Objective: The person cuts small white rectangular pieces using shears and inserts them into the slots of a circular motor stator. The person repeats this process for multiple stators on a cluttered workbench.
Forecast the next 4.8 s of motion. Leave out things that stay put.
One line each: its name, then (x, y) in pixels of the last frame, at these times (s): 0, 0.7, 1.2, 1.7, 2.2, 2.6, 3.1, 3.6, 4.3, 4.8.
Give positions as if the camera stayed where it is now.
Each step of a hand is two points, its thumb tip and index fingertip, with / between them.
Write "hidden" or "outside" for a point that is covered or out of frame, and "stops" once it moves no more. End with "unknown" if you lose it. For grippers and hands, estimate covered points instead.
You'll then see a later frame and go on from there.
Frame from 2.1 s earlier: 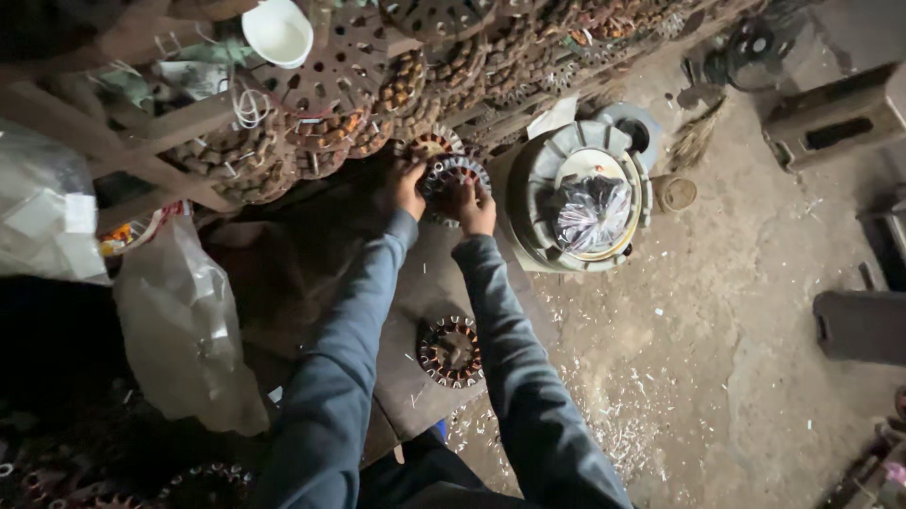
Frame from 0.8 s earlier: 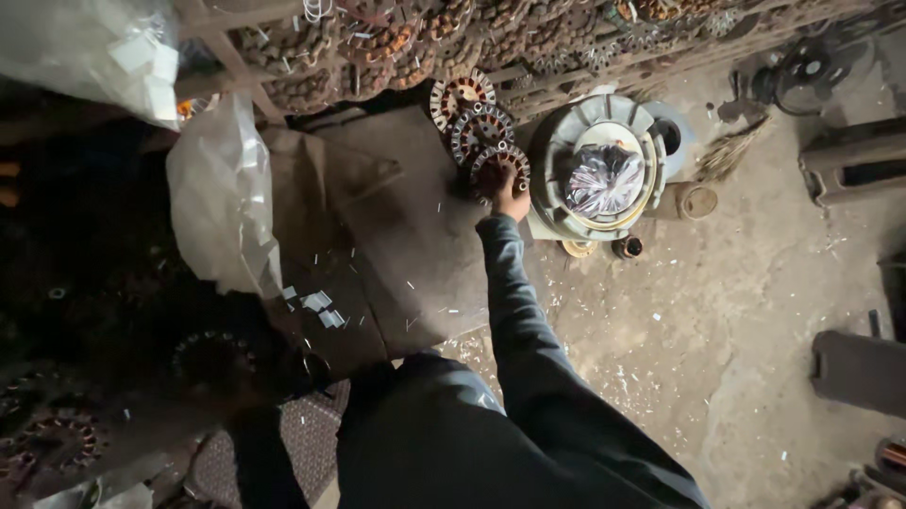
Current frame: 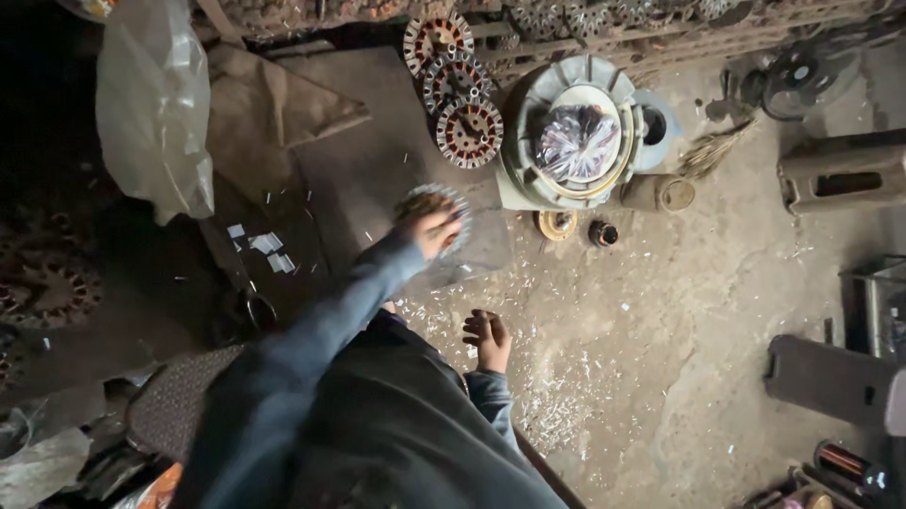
silver-white stator with copper windings: (433, 219) (441, 150) stops
brown cloth rag: (276, 120) (255, 85) (310, 113) (348, 113) (466, 286) (426, 227) (311, 71) (296, 67) (273, 59) (273, 59)
translucent plastic bag with yellow label: (153, 110) (153, 110) (153, 110) (153, 110) (153, 110) (153, 110) (280, 49) (355, 56) (377, 111) (336, 120)
large metal shears: (243, 294) (243, 294) (243, 294) (243, 294) (243, 294) (243, 294) (243, 294) (243, 294) (149, 254) (29, 369)
left hand: (458, 227)/(462, 214) (389, 115)/(388, 80) (377, 138)/(359, 122) (341, 136)/(344, 101) (484, 293)/(495, 278) (268, 176)/(208, 133) (187, 153)/(153, 112) (128, 142)/(96, 112) (240, 177)/(225, 174) (258, 178)/(216, 155)
right hand: (484, 307)/(474, 306) (476, 308)/(469, 308) (438, 295)/(432, 296) (488, 293)/(477, 291) (493, 282)/(494, 280) (463, 219)/(475, 201) (342, 103)/(347, 103) (397, 147)/(388, 109) (404, 178)/(418, 141) (370, 187)/(367, 141)

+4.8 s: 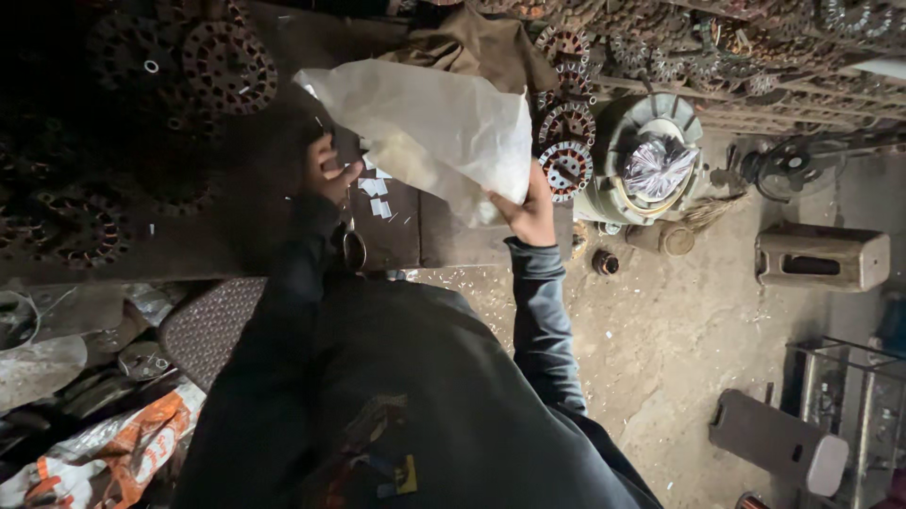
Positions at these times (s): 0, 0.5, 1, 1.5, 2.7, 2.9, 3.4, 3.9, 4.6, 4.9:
translucent plastic bag with yellow label: (432, 134) (429, 146) (429, 150) (442, 141) (541, 153) (546, 156) (557, 160) (553, 166) (482, 182) (373, 198)
bunch of small white rectangular pieces: hidden hidden (362, 196) (367, 163) stops
left hand: (365, 158)/(331, 125) (361, 150)/(349, 119) (346, 141)/(340, 137) (338, 126)/(330, 128) (533, 160)/(537, 126) (543, 184)/(545, 145) (530, 217)/(554, 169) (515, 210)/(561, 177) (563, 317)/(607, 314) (520, 267)/(530, 213)
right hand: (489, 196)/(506, 158) (491, 211)/(503, 172) (494, 212)/(509, 175) (510, 209)/(524, 182) (533, 218)/(509, 185) (545, 219)/(508, 190) (551, 217)/(508, 181) (552, 214)/(511, 183) (496, 278)/(508, 246) (453, 292)/(448, 273)

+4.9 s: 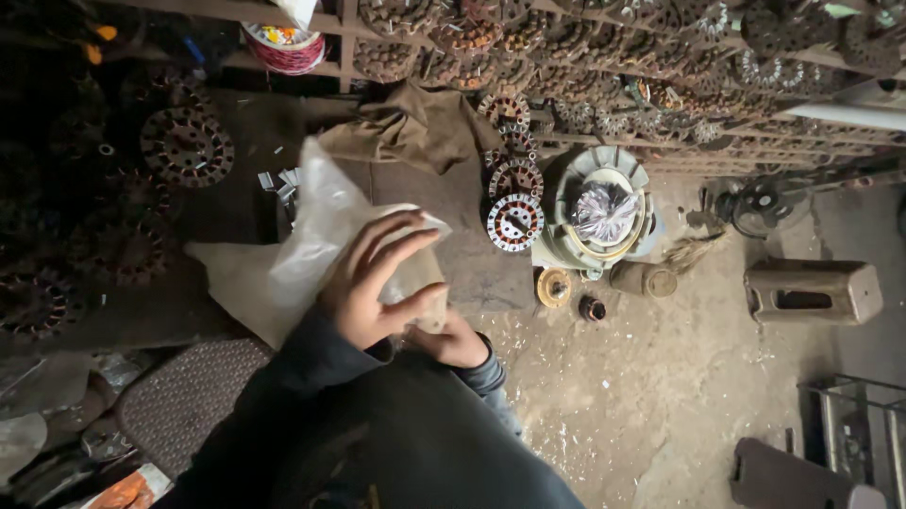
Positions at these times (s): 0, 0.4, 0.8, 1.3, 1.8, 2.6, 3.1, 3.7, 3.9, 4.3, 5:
translucent plastic bag with yellow label: (326, 254) (320, 289) (397, 265) (546, 133) (495, 62) (495, 62) (495, 62) (495, 62) hidden hidden hidden
large metal shears: (245, 202) (245, 202) (245, 202) (245, 202) (245, 202) (245, 202) (245, 202) (245, 202) (245, 202) (245, 202) (272, 187)
grey copper-wound stator with shaft: (35, 301) (35, 301) (35, 301) (35, 301) (35, 301) (35, 301) outside (87, 278) (134, 255) (123, 231) (103, 218)
left hand: (443, 289)/(438, 238) (446, 335)/(438, 288) (478, 286)/(469, 214) (297, 284)/(275, 249) (126, 290)/(99, 286) (98, 254)/(90, 250) (6, 240)/outside (64, 247)/(90, 237) (148, 209)/(179, 217) (128, 219)/(137, 208) (109, 213)/(100, 188)
right hand: (408, 332)/(400, 314) (419, 319)/(432, 290) (417, 305)/(438, 257) (496, 142)/(541, 133) (367, 250)/(378, 233) (298, 222)/(312, 223) (264, 258)/(273, 253) (128, 275)/(151, 244) (173, 248)/(186, 233) (190, 227)/(196, 220) (275, 236)/(292, 224)

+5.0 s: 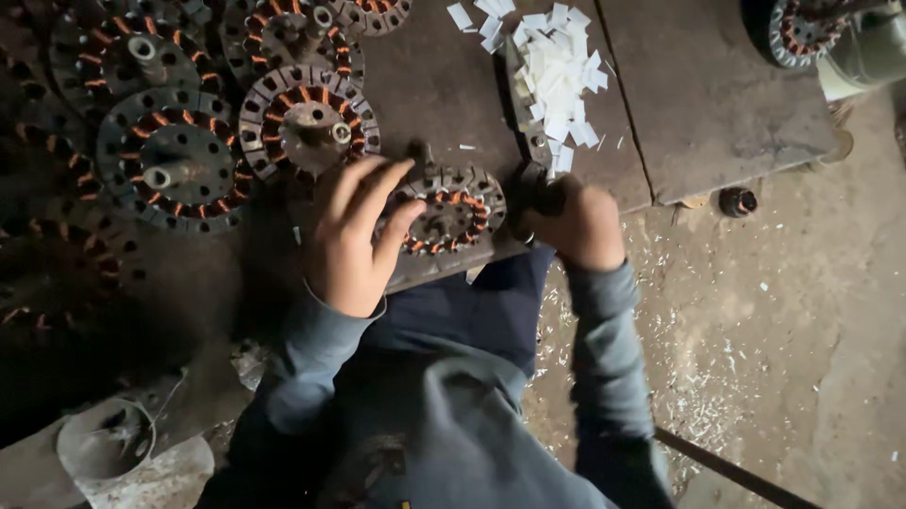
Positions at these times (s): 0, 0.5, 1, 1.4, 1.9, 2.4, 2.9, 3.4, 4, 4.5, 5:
large metal shears: (532, 141) (599, 232) (602, 320) (571, 315) (555, 290) (549, 296) (524, 197) (516, 184) stops
grey copper-wound stator with shaft: (446, 215) (449, 201) (449, 201) (449, 201) (449, 201) (449, 201) (449, 201) (449, 201) (449, 201) (422, 125) (438, 142)
small white rectangular piece: (561, 165) (561, 165) (583, 206) (601, 239) (605, 246) (598, 250) (495, 267) (469, 236) (455, 164) (442, 103) (435, 78)
left hand: (419, 205)/(402, 162) (514, 262)/(521, 245) (582, 220)/(573, 183) (582, 237)/(584, 218) (577, 257)/(589, 238) (578, 262)/(582, 245) (480, 277)/(481, 261) (460, 258)/(459, 249) (433, 244)/(414, 238) (406, 133)/(397, 87) (397, 139)/(411, 101)
right hand: (531, 213)/(553, 194) (607, 289)/(576, 285) (593, 366)/(558, 347) (532, 333)/(553, 322) (517, 313)/(543, 295) (528, 330)/(537, 333) (540, 241)/(559, 223) (484, 261)/(484, 251) (434, 254)/(449, 227) (458, 168)/(471, 154) (450, 145)/(461, 131)

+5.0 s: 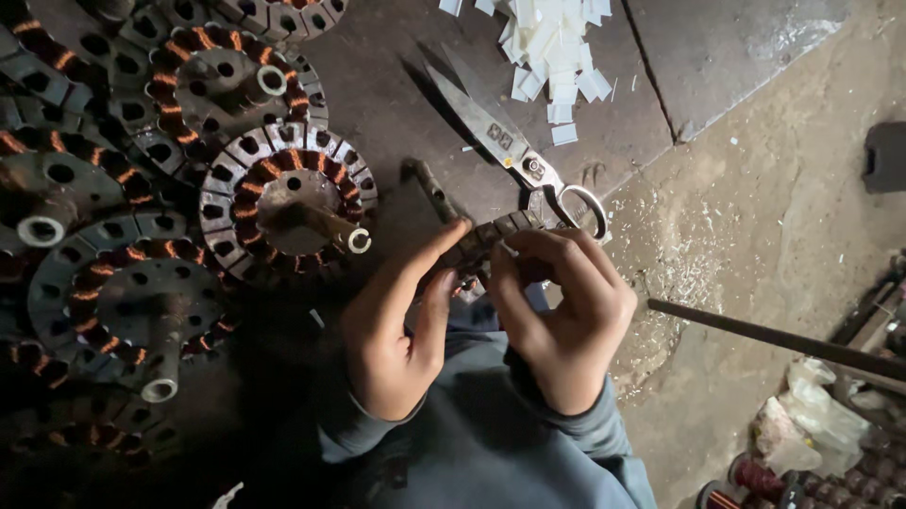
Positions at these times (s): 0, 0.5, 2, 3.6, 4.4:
grey copper-wound stator with shaft: (484, 247) (496, 254) (504, 247) (501, 328) hidden
left hand: (442, 273)/(450, 223) (440, 275)/(447, 231) (482, 260)/(489, 216) (516, 362)/(511, 334) unknown
right hand: (502, 255)/(515, 239) (490, 267)/(527, 243) (514, 264)/(528, 256) (518, 339)/(527, 321) (494, 295)/(488, 263)

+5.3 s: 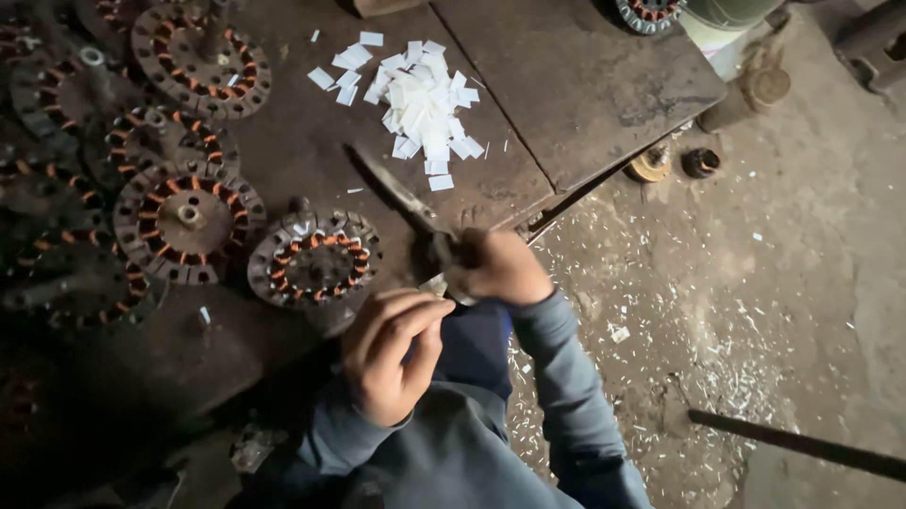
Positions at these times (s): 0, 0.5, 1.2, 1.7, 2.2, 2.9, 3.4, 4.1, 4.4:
large metal shears: (429, 233) (531, 293) (484, 283) (489, 297) (511, 325) (469, 334) (473, 314) (452, 228) (414, 201)
small white rectangular piece: (440, 182) (440, 173) (472, 240) (483, 250) (510, 277) (444, 212) (467, 247) (376, 237) (345, 281)
left hand: (430, 309)/(437, 295) (484, 233)/(465, 185) (461, 249)/(465, 232) (466, 259)/(473, 247) (502, 280)/(507, 268) (441, 226)/(449, 199) (452, 250)/(462, 210) (357, 247)/(347, 233) (327, 289)/(318, 276)
right hand: (457, 278)/(463, 253) (522, 340)/(511, 341) (451, 330)/(479, 299) (462, 330)/(481, 326) (475, 360)/(485, 355) (446, 392)/(461, 382) (435, 372)/(457, 361) (455, 289)/(475, 277) (424, 239)/(426, 210)

